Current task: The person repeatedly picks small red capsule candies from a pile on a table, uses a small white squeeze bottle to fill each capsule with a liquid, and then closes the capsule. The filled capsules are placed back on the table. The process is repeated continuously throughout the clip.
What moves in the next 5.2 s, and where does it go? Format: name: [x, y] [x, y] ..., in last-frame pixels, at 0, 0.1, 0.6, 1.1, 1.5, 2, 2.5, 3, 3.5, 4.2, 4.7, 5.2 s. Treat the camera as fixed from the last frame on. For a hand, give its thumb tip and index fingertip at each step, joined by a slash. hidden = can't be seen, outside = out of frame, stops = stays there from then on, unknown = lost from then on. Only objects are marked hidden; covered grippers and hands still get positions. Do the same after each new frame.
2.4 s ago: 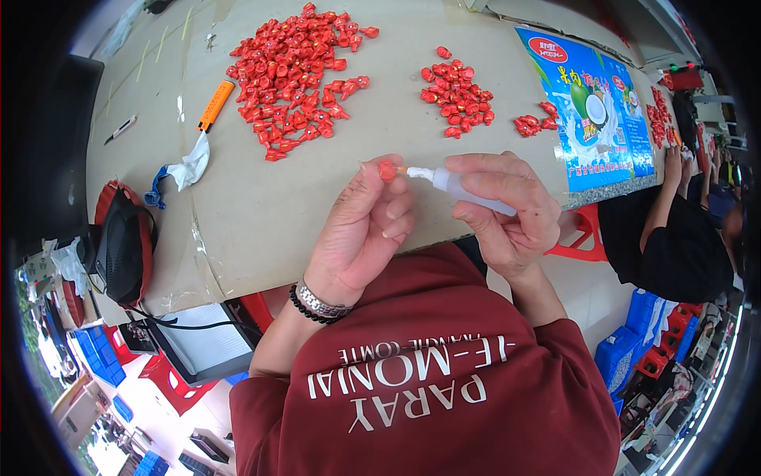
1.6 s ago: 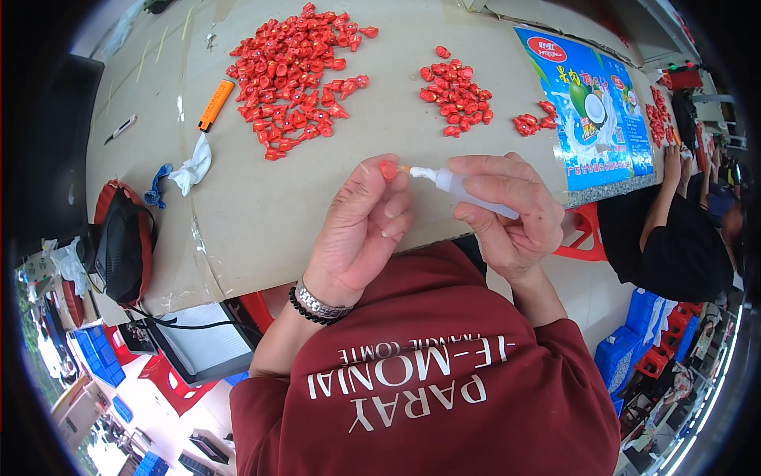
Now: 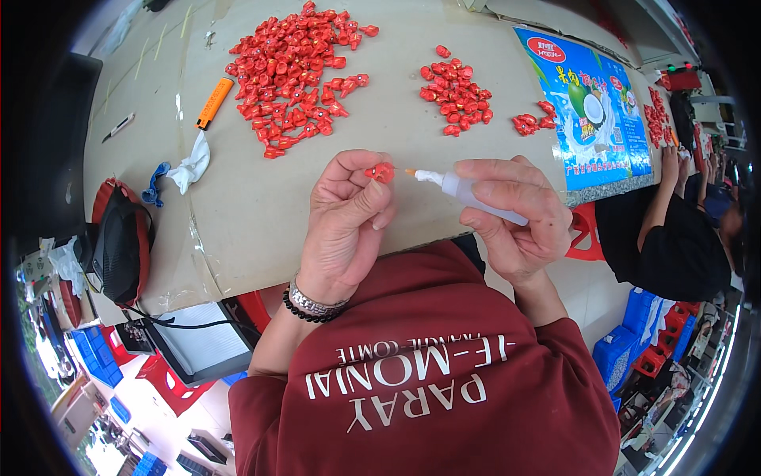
white squeeze bottle with needle tip: hidden [475, 195] [520, 159] [509, 118] [446, 86] [453, 95] [456, 119] [467, 132] [477, 144] [426, 180] [482, 171] [473, 193]
red tapered capsule body: [382, 173] [381, 173] [377, 179] [355, 171] [349, 178] [360, 171] [375, 167] [381, 170] [382, 168] [335, 156] [393, 174] [395, 177]
red rounded capsule cap: hidden hidden hidden hidden hidden hidden [414, 132] [418, 147] [416, 150] [413, 150] [416, 164] [408, 176]
left hand: [378, 182]/[372, 158] [379, 184]/[372, 159] [382, 193]/[363, 173] [340, 180]/[346, 164] [320, 177]/[351, 167] [339, 177]/[365, 166] [361, 168]/[379, 162] [366, 170]/[383, 162] [366, 168]/[383, 161] [318, 159]/[341, 151] [377, 175]/[387, 173] [383, 182]/[386, 185]

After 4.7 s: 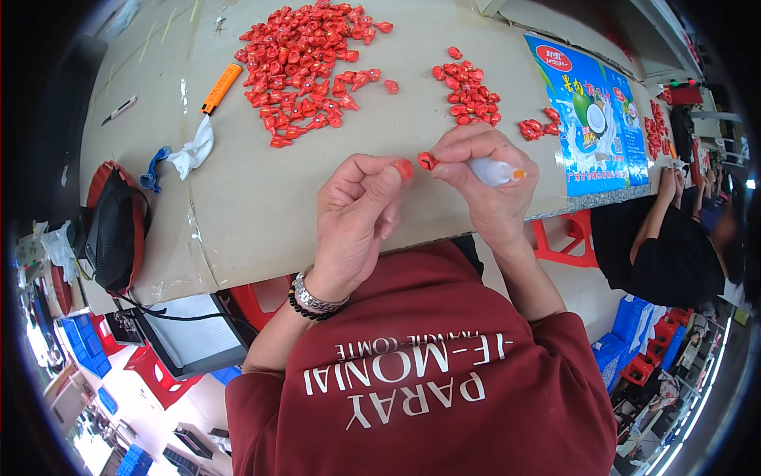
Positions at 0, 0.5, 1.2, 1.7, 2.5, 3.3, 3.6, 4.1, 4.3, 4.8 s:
white squeeze bottle with needle tip: [491, 171] [482, 192] [466, 191] [462, 192] [473, 175] [475, 184] [472, 185] [471, 189] [472, 188] [468, 181]
red tapered capsule body: [403, 169] [405, 172] [403, 183] [404, 181] [408, 170] [408, 180] [403, 176] [403, 179] [406, 179] [410, 188]
red rounded capsule cap: [427, 161] [418, 172] [412, 182] [412, 180] [420, 172] [422, 182] stops
left hand: [387, 169]/[397, 168] [394, 177]/[396, 180] [399, 186]/[398, 193] [400, 182]/[398, 192] [400, 174]/[397, 168] [403, 186]/[404, 185] [397, 184]/[398, 174] [399, 186]/[399, 179] [400, 184]/[402, 182] [394, 181]/[399, 190]
right hand: [436, 168]/[445, 157] [425, 181]/[438, 173] [418, 190]/[429, 186] [418, 186]/[431, 187] [417, 184]/[431, 163] [421, 190]/[429, 177] stops

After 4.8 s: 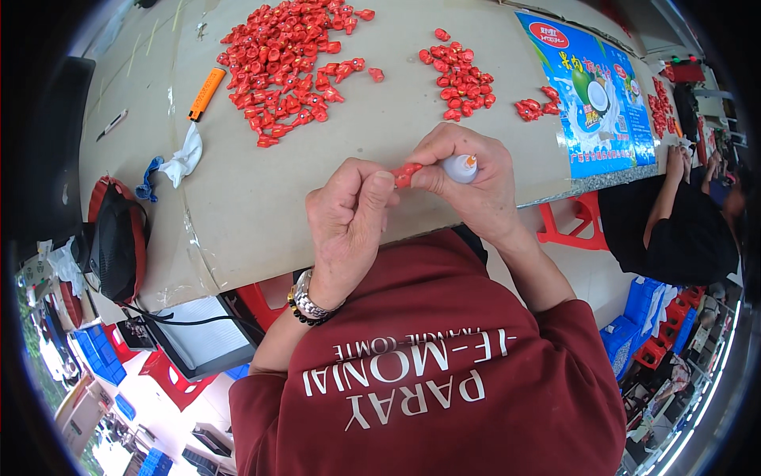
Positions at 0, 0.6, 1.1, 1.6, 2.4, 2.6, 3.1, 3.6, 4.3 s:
white squeeze bottle with needle tip: [461, 168] [510, 142] [552, 121] [564, 137] [545, 133] [547, 137] [544, 136] [546, 134] [480, 126]
red tapered capsule body: [401, 178] [443, 141] [508, 110] stops
red rounded capsule cap: [413, 171] [460, 139] [521, 106] stops
red rounded capsule cap: hidden hidden hidden hidden [379, 69] [382, 71] [414, 83] stops
left hand: [381, 173]/[389, 182] [410, 175]/[398, 163] [384, 96]/[377, 80] [424, 62]/[420, 49] [373, 88]/[362, 67] [381, 79]/[374, 63] [398, 86]/[400, 72] [364, 59]/[350, 54] [342, 145]/[359, 121]
right hand: [406, 178]/[417, 166] [468, 142]/[469, 134] [528, 114]/[533, 104] [536, 126]/[539, 116] [509, 125]/[511, 113] [510, 128]/[512, 113] [507, 128]/[508, 114] [508, 130]/[514, 108] [462, 142]/[483, 98]

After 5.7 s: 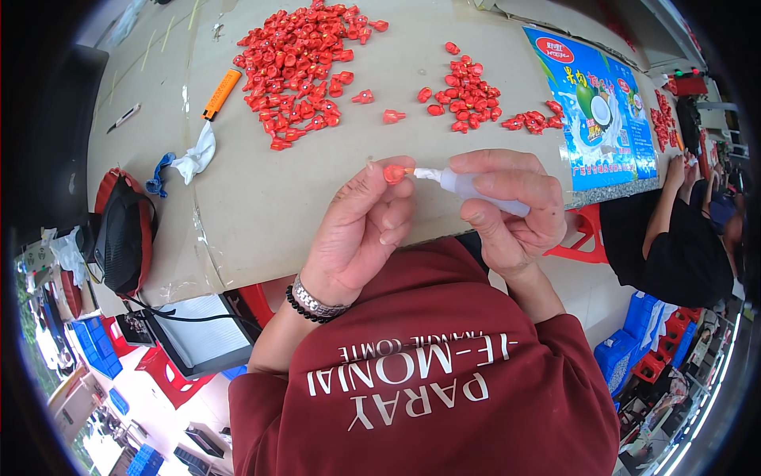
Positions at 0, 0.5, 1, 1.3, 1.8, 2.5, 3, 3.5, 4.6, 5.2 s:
white squeeze bottle with needle tip: [476, 188] [484, 193] [494, 199] [483, 197] [484, 197] [485, 204] [495, 196] [514, 114] [469, 159] [443, 211]
red rounded capsule cap: [435, 109] [435, 109] [435, 109] [435, 109] [435, 109] [435, 109] [435, 109] [435, 109] [409, 155] [387, 176]
red tapered capsule body: [394, 174] [398, 176] [393, 178] [394, 178] [388, 174] [383, 176] [381, 177] [360, 170] [377, 172] [381, 175]
left hand: [365, 164]/[404, 161] [374, 173]/[402, 161] [376, 181]/[391, 162] [378, 182]/[390, 165] [375, 181]/[384, 159] [375, 182]/[376, 162] [372, 183]/[372, 164] [337, 170]/[358, 158] [362, 172]/[375, 163] [367, 176]/[379, 172]
right hand: [459, 207]/[489, 173] [464, 211]/[497, 181] [473, 217]/[509, 193] [462, 214]/[495, 191] [464, 215]/[498, 194] [465, 224]/[499, 201] [478, 212]/[517, 182] [477, 114]/[485, 90] [411, 173]/[425, 150] [394, 199]/[411, 180]

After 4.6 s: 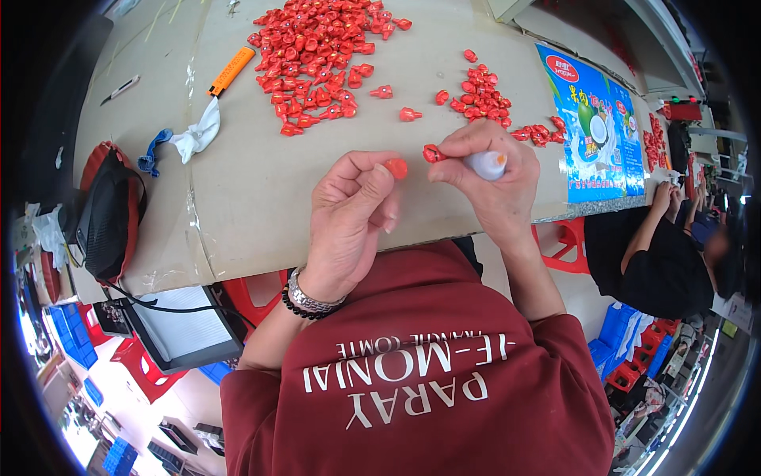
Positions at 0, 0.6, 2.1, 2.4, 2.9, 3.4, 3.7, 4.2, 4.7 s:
white squeeze bottle with needle tip: [487, 164] [460, 212] [464, 215] [475, 187] [471, 171] [471, 181] [471, 182] [547, 155] [563, 156]
red rounded capsule cap: [433, 154] [412, 172] [415, 181] [422, 169] [423, 178] [426, 181] [428, 179] [514, 150] [531, 142]
red tapered capsule body: [396, 168] [400, 171] [403, 179] [407, 169] [409, 183] [411, 187] [413, 185] [501, 149] [517, 144]
left hand: [381, 166]/[393, 158] [387, 170]/[397, 168] [397, 183]/[398, 182] [405, 177]/[407, 174] [396, 180]/[398, 190] [401, 184]/[405, 195] [406, 183]/[406, 192] [405, 156]/[393, 131] [414, 121]/[404, 110]
right hand: [429, 172]/[447, 151] [411, 196]/[432, 179] [415, 197]/[429, 187] [420, 187]/[435, 172] [422, 181]/[427, 173] [418, 188]/[427, 176] [419, 186]/[435, 176] [517, 152]/[520, 146] [535, 150]/[541, 137]

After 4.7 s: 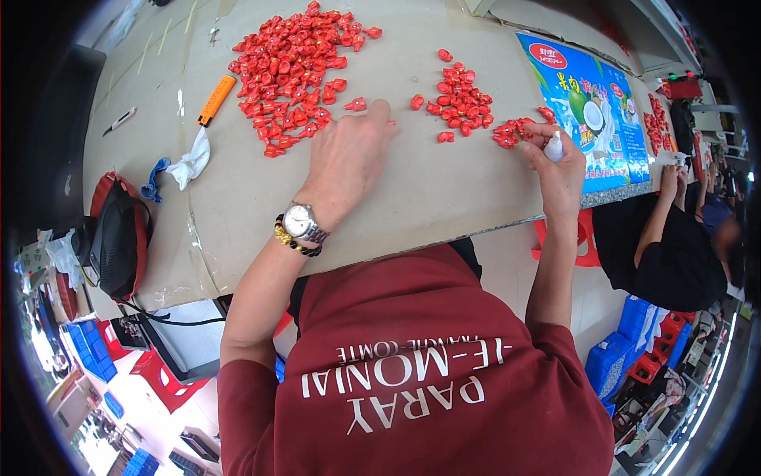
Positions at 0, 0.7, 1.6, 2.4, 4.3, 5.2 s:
white squeeze bottle with needle tip: [554, 149] [487, 149] [452, 186] [455, 187] [514, 143] [434, 102]
red tapered capsule body: [391, 123] [366, 172] [365, 182] [368, 185] [352, 184] [341, 187]
left hand: [393, 129]/[382, 119] [365, 175]/[371, 160] [349, 178]/[377, 176] [355, 188]/[373, 184] [351, 188]/[345, 172] [334, 188]/[343, 177]
right hand: [524, 145]/[529, 131] [475, 168]/[491, 132] [456, 193]/[457, 180] [458, 192]/[459, 179] [490, 167]/[505, 125] [418, 115]/[412, 101]

